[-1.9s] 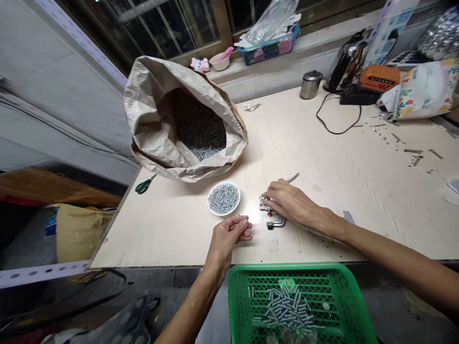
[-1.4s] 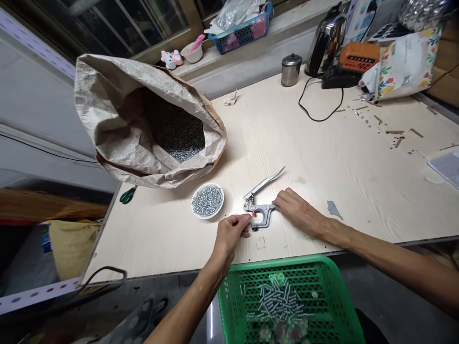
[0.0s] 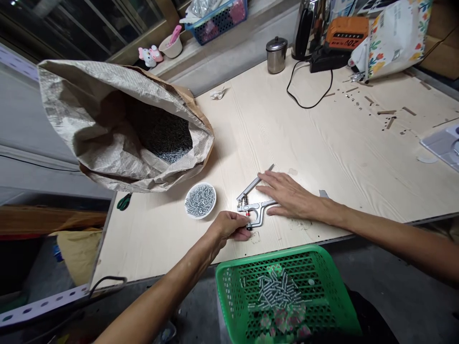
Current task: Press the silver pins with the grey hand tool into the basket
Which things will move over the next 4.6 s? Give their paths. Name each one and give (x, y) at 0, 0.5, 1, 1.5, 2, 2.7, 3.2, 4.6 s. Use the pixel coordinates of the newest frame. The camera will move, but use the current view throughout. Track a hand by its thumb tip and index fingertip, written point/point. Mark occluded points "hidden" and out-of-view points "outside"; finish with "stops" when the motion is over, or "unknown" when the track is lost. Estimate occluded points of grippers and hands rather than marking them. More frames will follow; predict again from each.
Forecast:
grey hand press tool: (254, 203) (255, 202) (264, 202) (266, 202) (255, 208) (255, 208) (259, 202) (258, 203)
left hand: (256, 219)/(251, 223) (257, 218)/(252, 222) (265, 214)/(259, 189) (268, 205)/(263, 208) (242, 216)/(239, 228) (259, 233)/(262, 236) (238, 225)/(240, 221) (212, 195)/(216, 196)
right hand: (267, 209)/(258, 191) (266, 209)/(255, 185) (267, 208)/(261, 194) (273, 199)/(276, 202) (269, 212)/(266, 208) (258, 181)/(255, 185) (259, 173)/(260, 177) (258, 175)/(258, 178)

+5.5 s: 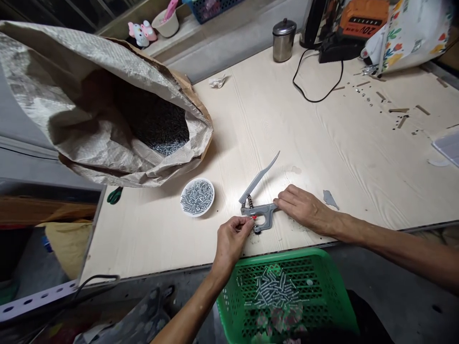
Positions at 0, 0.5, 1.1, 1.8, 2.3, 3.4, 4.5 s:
grey hand press tool: (260, 206) (260, 207) (260, 206) (260, 205) (273, 200) (258, 206) (257, 204)
left hand: (256, 219)/(254, 224) (257, 220)/(256, 228) (255, 222)/(256, 229) (255, 222)/(254, 233) (273, 207)/(270, 185) (242, 226)/(245, 228) (198, 186)/(205, 186)
right hand: (282, 204)/(279, 211) (282, 202)/(281, 210) (273, 213)/(264, 195) (275, 208)/(259, 188) (280, 206)/(274, 190) (276, 200)/(272, 203) (275, 200)/(269, 202)

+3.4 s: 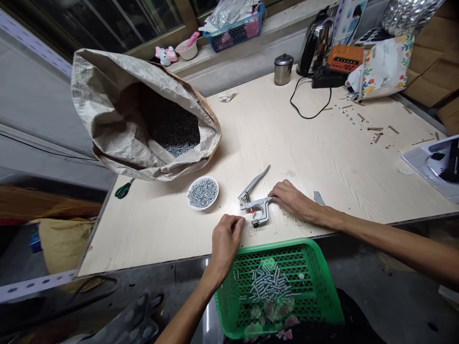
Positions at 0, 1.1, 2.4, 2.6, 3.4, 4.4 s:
grey hand press tool: (257, 202) (255, 200) (255, 202) (255, 203) (256, 204) (269, 202)
left hand: (242, 219)/(244, 221) (205, 182)/(210, 183) (251, 215)/(251, 221) (252, 216)/(250, 226) (257, 218)/(252, 228) (268, 207)/(268, 200)
right hand: (273, 197)/(269, 200) (272, 197)/(267, 200) (273, 199)/(270, 202) (273, 199)/(271, 203) (272, 209)/(257, 186) (273, 202)/(274, 199)

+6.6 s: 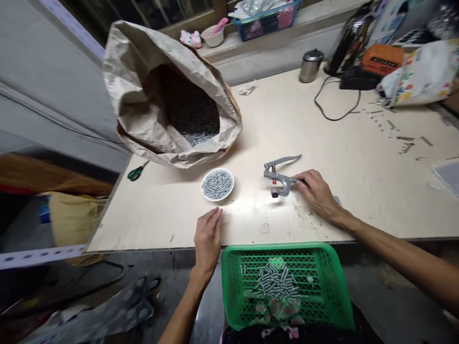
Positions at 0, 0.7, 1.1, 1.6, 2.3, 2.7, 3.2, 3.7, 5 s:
grey hand press tool: (281, 178) (280, 180) (279, 180) (279, 181) (276, 182) (276, 183) (273, 185) (273, 187) (271, 189)
left hand: (218, 221)/(222, 210) (159, 238)/(166, 237) (172, 237)/(172, 232) (239, 256)/(245, 247) (223, 178)/(226, 184) (227, 180)/(229, 182) (249, 214)/(255, 212) (255, 202)/(257, 199) (270, 197)/(264, 203)
right hand: (296, 181)/(291, 180) (293, 185)/(291, 183) (293, 183)/(288, 182) (292, 182)/(288, 182) (290, 184)/(285, 184) (289, 184)/(283, 184) (287, 186)/(281, 182) (288, 186)/(283, 187) (288, 188)/(285, 192)

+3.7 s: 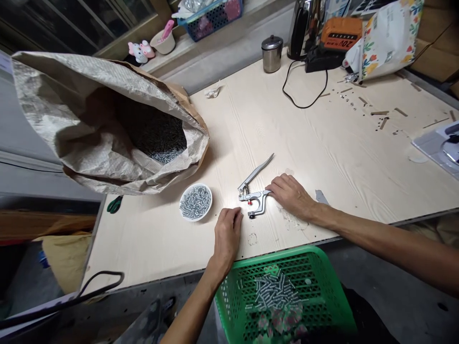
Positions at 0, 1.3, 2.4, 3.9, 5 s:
grey hand press tool: (256, 193) (255, 196) (252, 200) (264, 197) (252, 208)
silver pin: hidden (250, 211) (249, 216) hidden (251, 228)
left hand: (239, 213)/(242, 209) (252, 207)/(249, 212) (251, 213)/(248, 217) (266, 205)/(259, 182) (232, 224)/(235, 231)
right hand: (270, 189)/(267, 191) (271, 192)/(269, 196) (272, 196)/(265, 199) (269, 204)/(262, 189) (267, 202)/(266, 205)

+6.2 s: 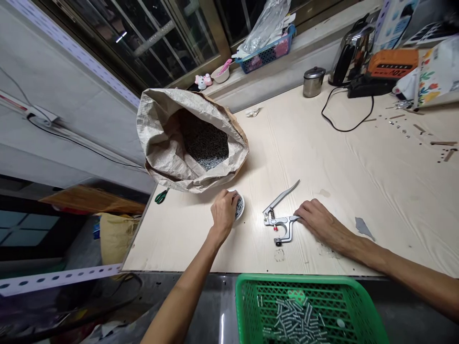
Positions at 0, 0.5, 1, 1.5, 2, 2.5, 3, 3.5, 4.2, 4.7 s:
grey hand press tool: (282, 218) (281, 217) (282, 216) (283, 217) (279, 219) (280, 218) (279, 220) (281, 220) (291, 219) (294, 219)
silver pin: hidden hidden hidden (272, 230) (274, 234) (276, 233) (276, 238) (277, 240) hidden hidden
left hand: (235, 194)/(237, 193) (242, 203)/(242, 207) (262, 233)/(264, 230) (272, 228)/(270, 231) (277, 230)/(273, 235) (278, 230)/(274, 234) (283, 234)/(276, 240) (285, 236)/(278, 241) (294, 227)/(289, 202) (296, 219)/(291, 222)
right hand: (300, 216)/(296, 220) (302, 215)/(296, 219) (302, 214)/(299, 219) (303, 215)/(299, 219) (302, 218)/(298, 222) (305, 217)/(299, 223) (304, 217)/(300, 225) (300, 231)/(282, 197) (299, 224)/(290, 209) (300, 217)/(302, 218)

